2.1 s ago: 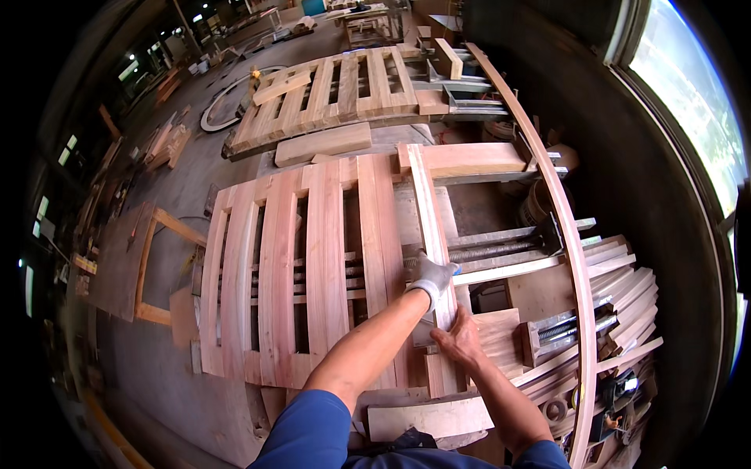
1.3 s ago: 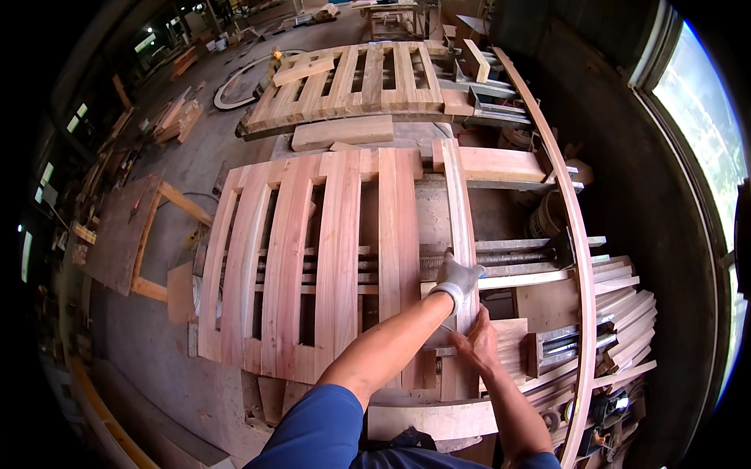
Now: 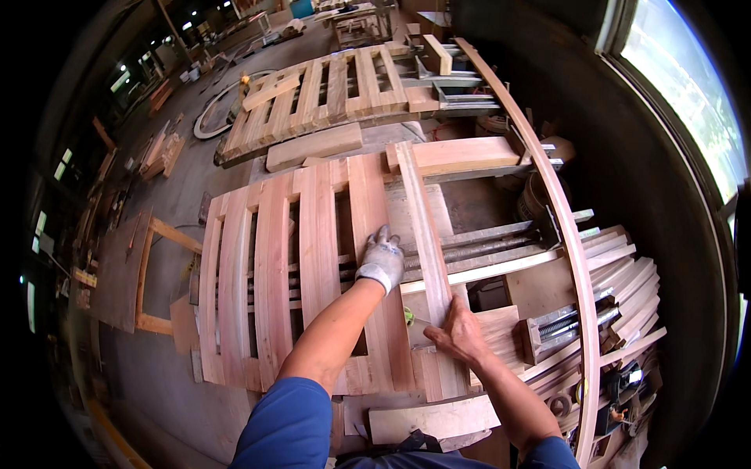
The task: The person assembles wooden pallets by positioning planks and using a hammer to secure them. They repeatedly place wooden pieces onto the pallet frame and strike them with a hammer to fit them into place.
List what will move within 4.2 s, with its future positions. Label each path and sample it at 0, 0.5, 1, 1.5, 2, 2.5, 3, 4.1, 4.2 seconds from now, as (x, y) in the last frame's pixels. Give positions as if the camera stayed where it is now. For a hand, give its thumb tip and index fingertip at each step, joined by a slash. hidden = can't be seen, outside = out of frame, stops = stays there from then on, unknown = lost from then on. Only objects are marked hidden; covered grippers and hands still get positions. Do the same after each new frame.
left hand: (396, 260)/(395, 253) (397, 260)/(395, 251) (400, 264)/(399, 254) (366, 348)/(357, 328) (336, 460)/(330, 449) outside (205, 436)/(201, 428) (177, 318)/(182, 309) (178, 314)/(183, 305)
right hand: (429, 330)/(451, 300) (428, 324)/(452, 300) (433, 328)/(456, 304) (429, 318)/(444, 291) (366, 452)/(364, 445) outside/(264, 467) (239, 389)/(244, 367) (249, 374)/(257, 376) (249, 374)/(258, 377)

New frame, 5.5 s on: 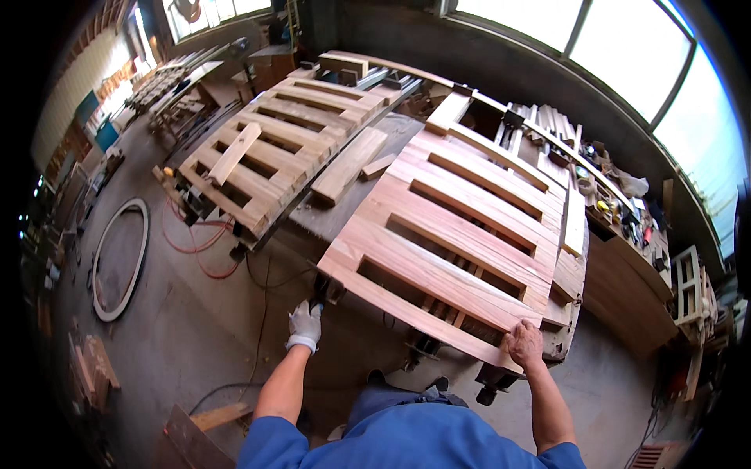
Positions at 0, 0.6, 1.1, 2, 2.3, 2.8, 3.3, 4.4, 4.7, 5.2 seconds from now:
left hand: (319, 306)/(308, 302) (315, 300)/(309, 302) (323, 312)/(315, 303) (331, 320)/(344, 340) (462, 378)/(464, 376) (568, 400)/(564, 394) (608, 360)/(605, 355) (607, 280)/(602, 276) (594, 262)/(588, 258) (563, 219)/(548, 203)
right hand: (508, 338)/(517, 330) (505, 336)/(517, 328) (506, 337)/(518, 331) (503, 336)/(516, 327) (529, 389)/(532, 386) (516, 468)/outside (562, 437)/(559, 439) (601, 248)/(596, 252) (580, 217)/(572, 222) (547, 202)/(541, 211)

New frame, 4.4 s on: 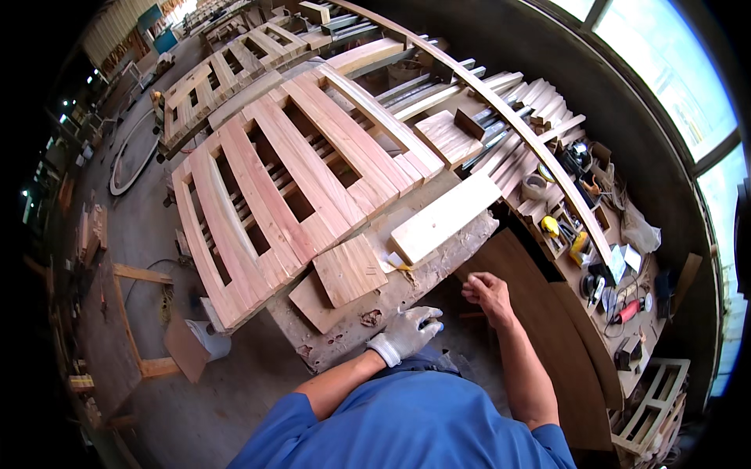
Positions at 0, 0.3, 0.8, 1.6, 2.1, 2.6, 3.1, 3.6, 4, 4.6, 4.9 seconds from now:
square wooden block with streaked grain: (448, 138) (448, 138) (448, 138) (448, 138) (452, 133) (463, 143) (461, 141) (464, 125) (457, 133) (447, 142) (445, 142)
left hand: (437, 325)/(437, 315) (419, 284)/(415, 272) (415, 203)/(392, 170) (420, 189)/(397, 157) (417, 191)/(396, 157) (425, 153)/(420, 154) (449, 170)/(433, 175) (436, 142)/(433, 144) (413, 143)/(407, 140) (436, 237)/(430, 223) (427, 257)/(421, 243)
right hand: (473, 277)/(468, 279) (455, 213)/(452, 217) (428, 177)/(426, 190) (425, 176)/(424, 192) (451, 155)/(448, 170) (483, 153)/(478, 164) (480, 152)/(474, 156) (503, 139)/(486, 149) (472, 161)/(467, 166) (459, 168)/(455, 175) (465, 164)/(462, 175)

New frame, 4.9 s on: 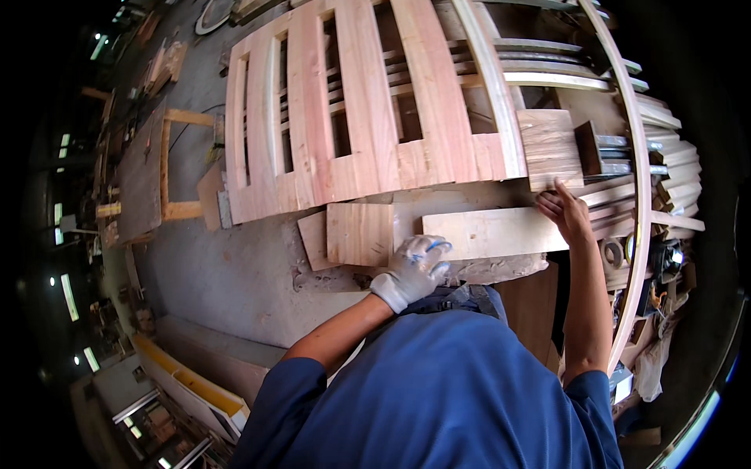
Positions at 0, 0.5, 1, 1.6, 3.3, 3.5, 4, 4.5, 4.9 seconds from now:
left hand: (442, 266)/(445, 248) (362, 255)/(322, 229) (355, 249)/(318, 223) (345, 248)/(312, 224) (342, 269)/(327, 242) (307, 277)/(296, 263) (270, 279)/(269, 272) (250, 202)/(256, 200) (245, 208)/(250, 204)
right hand: (558, 183)/(549, 187) (512, 244)/(517, 240) (502, 252)/(506, 248) (557, 249)/(554, 254) (416, 277)/(424, 258) (362, 264)/(364, 245) (322, 254)/(321, 234) (318, 261)/(332, 242) (312, 265)/(327, 242)

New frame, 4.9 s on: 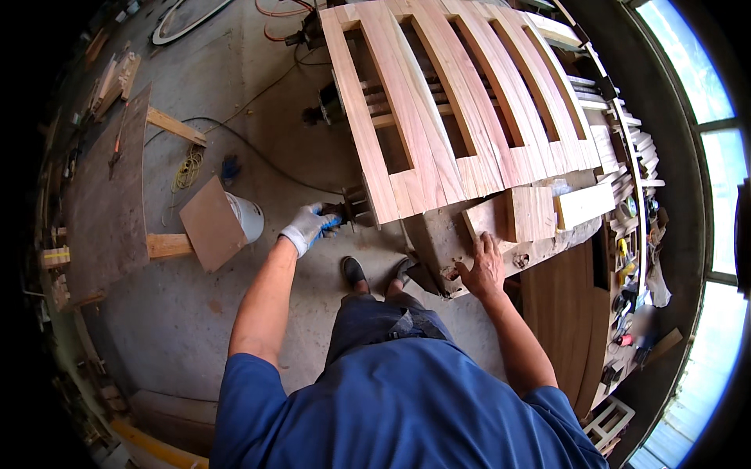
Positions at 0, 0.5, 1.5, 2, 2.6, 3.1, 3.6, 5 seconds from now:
left hand: (338, 215)/(338, 211) (328, 201)/(339, 216) (343, 231)/(337, 220) (345, 223)/(340, 211) (335, 223)/(334, 212) (343, 228)/(331, 205) (334, 231)/(328, 218) (328, 221)/(326, 210)

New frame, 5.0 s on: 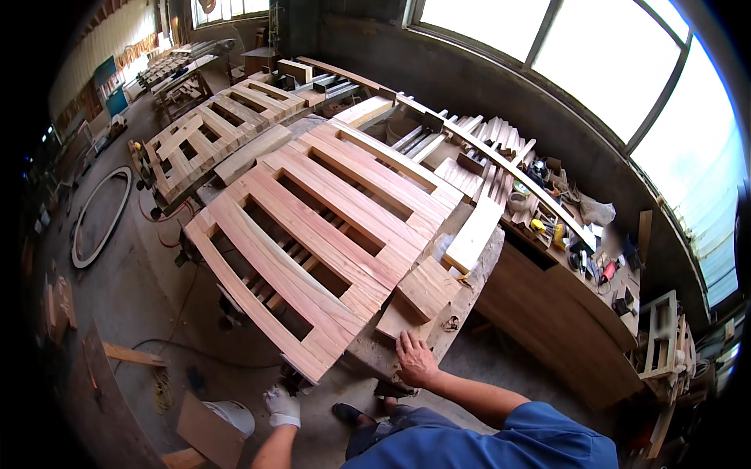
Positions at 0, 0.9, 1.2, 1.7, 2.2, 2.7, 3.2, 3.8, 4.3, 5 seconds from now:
black clamp screw knob: (286, 385) (298, 382) (299, 382) (300, 380) (301, 379) (298, 381) (306, 368) (304, 374) stops
left hand: (292, 391)/(285, 384) (304, 391)/(291, 379) (305, 394)/(295, 387) (306, 391)/(303, 390) (306, 390)/(292, 378) (295, 389)/(291, 382) (310, 389)/(306, 385) (311, 392)/(300, 382) (304, 386)/(299, 380) (308, 384)/(299, 376)
right hand: (402, 370)/(402, 338) (406, 370)/(406, 335) (407, 370)/(407, 334) (406, 370)/(406, 332) (407, 370)/(408, 333) (409, 370)/(408, 333) (413, 366)/(412, 329) (419, 360)/(414, 323) (416, 364)/(412, 326) (414, 367)/(411, 328)

